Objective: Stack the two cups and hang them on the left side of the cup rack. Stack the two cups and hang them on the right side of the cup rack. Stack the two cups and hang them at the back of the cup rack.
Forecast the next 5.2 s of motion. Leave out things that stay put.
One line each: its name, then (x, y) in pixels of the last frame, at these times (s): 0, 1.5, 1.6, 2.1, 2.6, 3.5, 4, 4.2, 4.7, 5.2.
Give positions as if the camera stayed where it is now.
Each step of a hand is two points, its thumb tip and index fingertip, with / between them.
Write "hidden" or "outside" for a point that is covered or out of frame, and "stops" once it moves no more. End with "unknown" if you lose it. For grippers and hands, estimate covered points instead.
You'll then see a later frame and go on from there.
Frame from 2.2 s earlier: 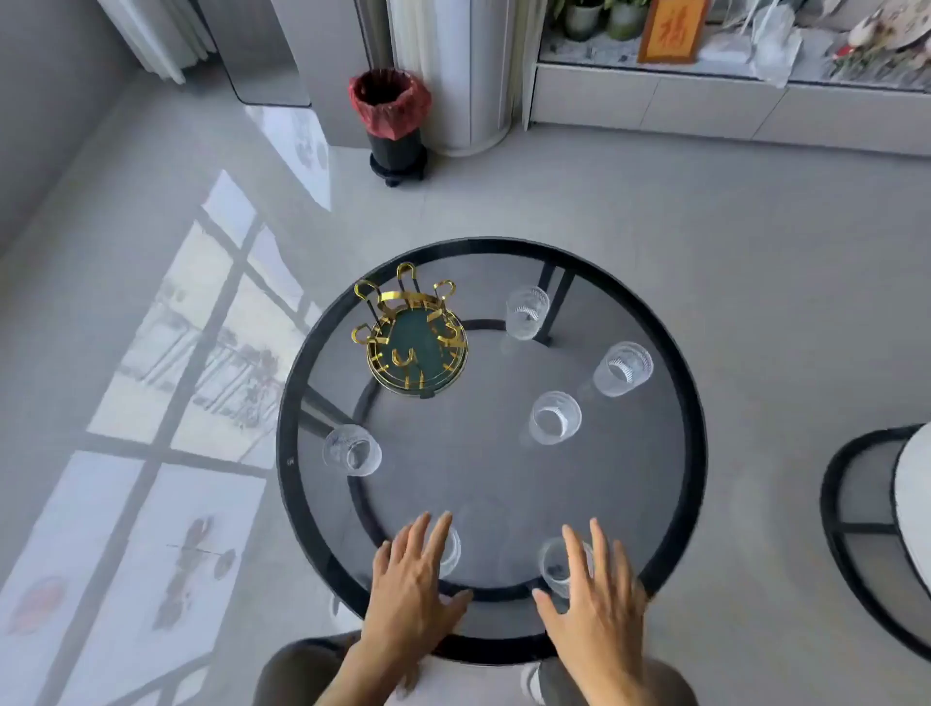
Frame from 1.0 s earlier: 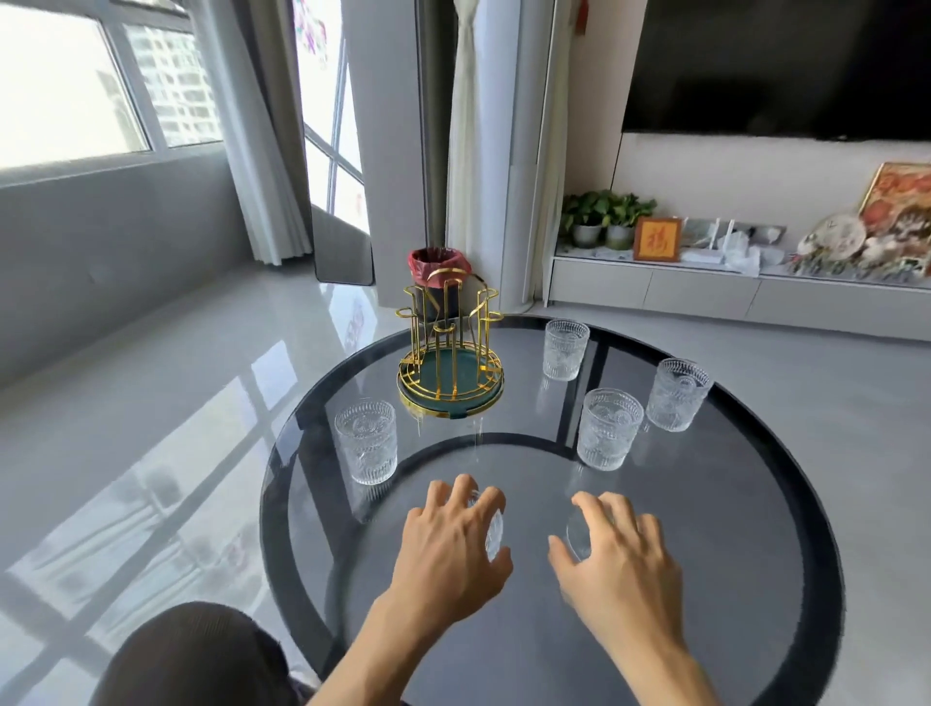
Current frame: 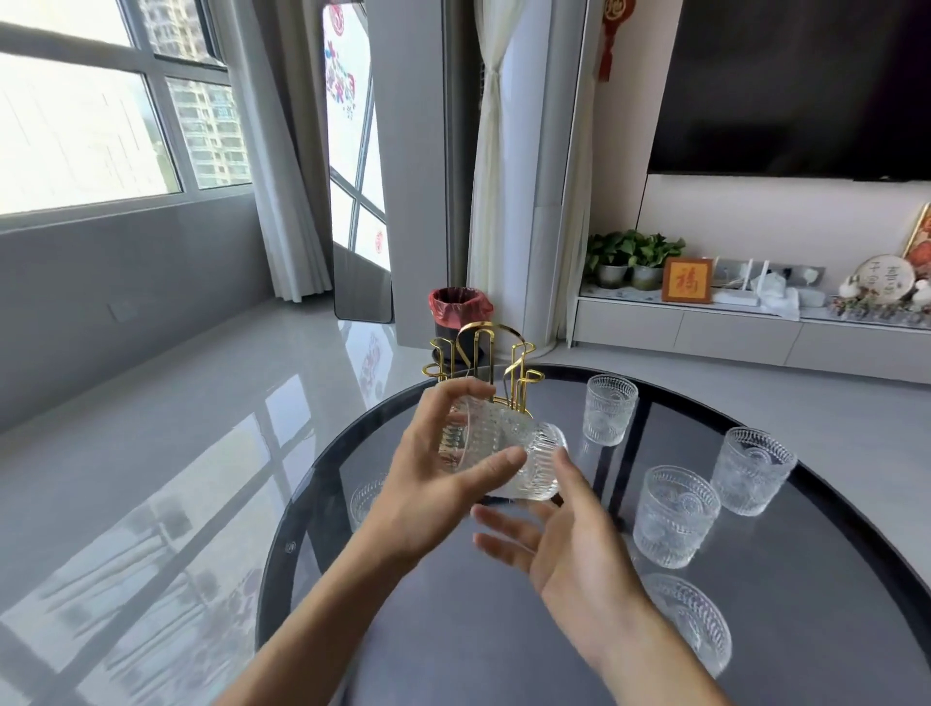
clear ribbed glass cup: (506, 450) (478, 415) stops
clear ribbed glass cup: (365, 505) (365, 505) (365, 505) (365, 505) (505, 471) (557, 357) (539, 404) stops
clear ribbed glass cup: (684, 626) (684, 626) (684, 626) (684, 626) (684, 626) (684, 626) (684, 626) (684, 626) (684, 626) (697, 672)
left hand: (526, 462)/(500, 403) (471, 345)/(462, 316) (443, 390)/(430, 352) (426, 530)/(388, 462) (530, 525)/(504, 431) (481, 330)/(502, 316) (483, 336)/(505, 311) (480, 346)/(503, 313) (538, 422)/(536, 372) (727, 699)/(685, 568)
right hand: (545, 452)/(524, 451) (469, 426)/(482, 373) (479, 431)/(499, 373) (506, 516)/(513, 464) (541, 441)/(501, 463) (542, 352)/(556, 317) (523, 407)/(533, 374) (523, 406)/(534, 374) (574, 438)/(595, 385) (678, 485)/(687, 464)

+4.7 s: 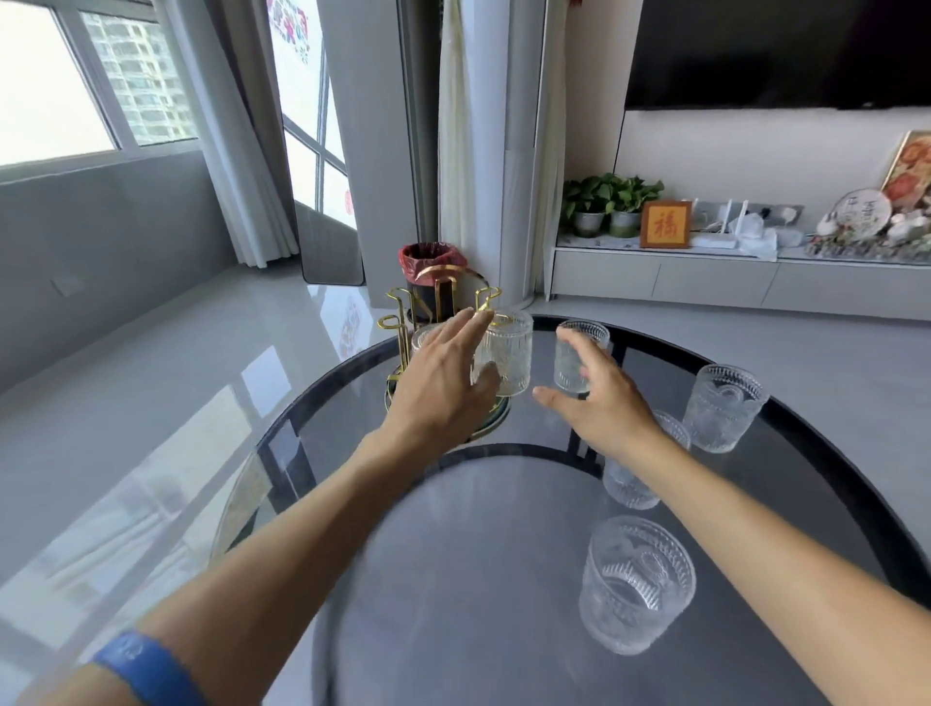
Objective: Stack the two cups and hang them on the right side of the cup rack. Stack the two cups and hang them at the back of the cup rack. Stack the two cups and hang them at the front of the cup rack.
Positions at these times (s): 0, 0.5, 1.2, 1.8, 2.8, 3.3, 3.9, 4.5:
clear ribbed glass cup: (636, 582) (646, 605) (543, 360) (532, 236) (500, 311) (495, 305) stops
clear ribbed glass cup: (643, 463) (643, 463) (643, 463) (643, 463) (643, 463) (643, 463) (619, 472) (427, 359)
left hand: (499, 378)/(497, 323) (703, 661)/(661, 525) (570, 399)/(527, 308) (448, 296)/(444, 259) (444, 295)/(446, 262) (539, 363)/(504, 304) (525, 434)/(509, 433) (385, 331)/(405, 338)
right hand: (542, 394)/(565, 336) (653, 438)/(662, 415) (588, 324)/(563, 356) (525, 199)/(534, 193) (497, 314)/(486, 295) (575, 378)/(572, 359) (604, 479)/(611, 414) (440, 378)/(456, 323)

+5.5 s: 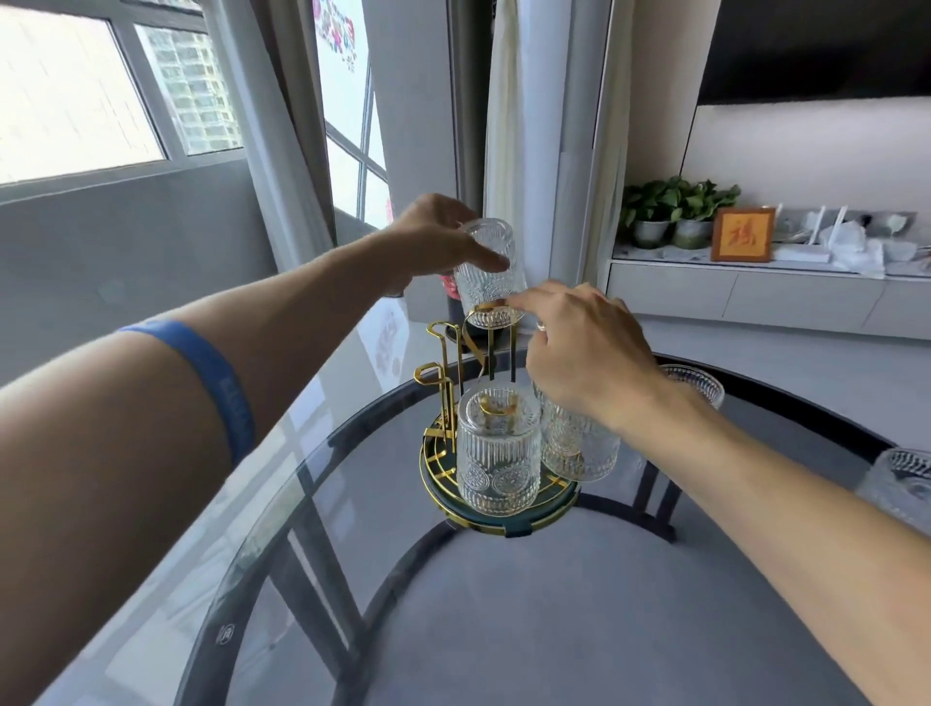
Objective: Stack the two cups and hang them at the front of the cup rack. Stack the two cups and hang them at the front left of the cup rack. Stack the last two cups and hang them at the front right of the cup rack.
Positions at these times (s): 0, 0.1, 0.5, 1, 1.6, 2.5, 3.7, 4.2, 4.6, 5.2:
clear ribbed glass cup: (489, 272) (494, 282) (501, 334) stops
clear ribbed glass cup: (899, 489) (899, 489) (899, 489) (899, 489) (903, 508) (752, 484) (427, 308) (438, 359) stops
left hand: (504, 263)/(481, 230) (507, 275)/(487, 242) (507, 327)/(501, 287) (479, 276)/(480, 238) (923, 551)/(836, 404) (827, 529)/(708, 449) (456, 301)/(415, 256) (463, 356)/(431, 315) (430, 346)/(393, 279) outside/(682, 567)
right hand: (555, 325)/(508, 300) (561, 328)/(509, 296) (557, 335)/(503, 296) (590, 382)/(548, 307) outside (838, 482)/(805, 455) (493, 312)/(495, 290) (500, 318)/(500, 278) (545, 332)/(556, 276) (776, 479)/(827, 399)

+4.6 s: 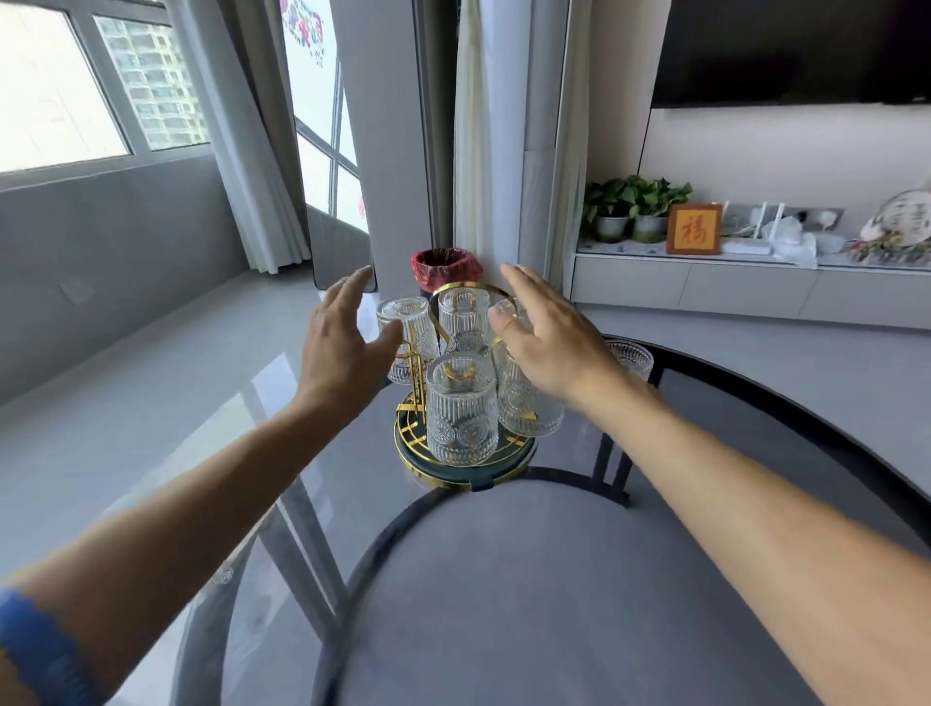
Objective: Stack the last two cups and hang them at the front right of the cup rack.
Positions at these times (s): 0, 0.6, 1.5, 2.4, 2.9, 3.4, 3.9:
clear ribbed glass cup: (627, 364) (627, 364) (627, 364) (582, 476) (355, 322) (388, 353) (398, 389)
left hand: (399, 322)/(366, 266) (645, 594)/(608, 497) (636, 556)/(616, 485) (551, 460)/(546, 459) (375, 303)/(312, 266) (415, 348)/(395, 297) (423, 381)/(411, 337)
right hand: (493, 306)/(504, 261) (670, 414)/(713, 355) (582, 377)/(642, 324) (586, 426)/(597, 424) (473, 292)/(481, 288) (448, 289)/(464, 300) (460, 292)/(466, 292)

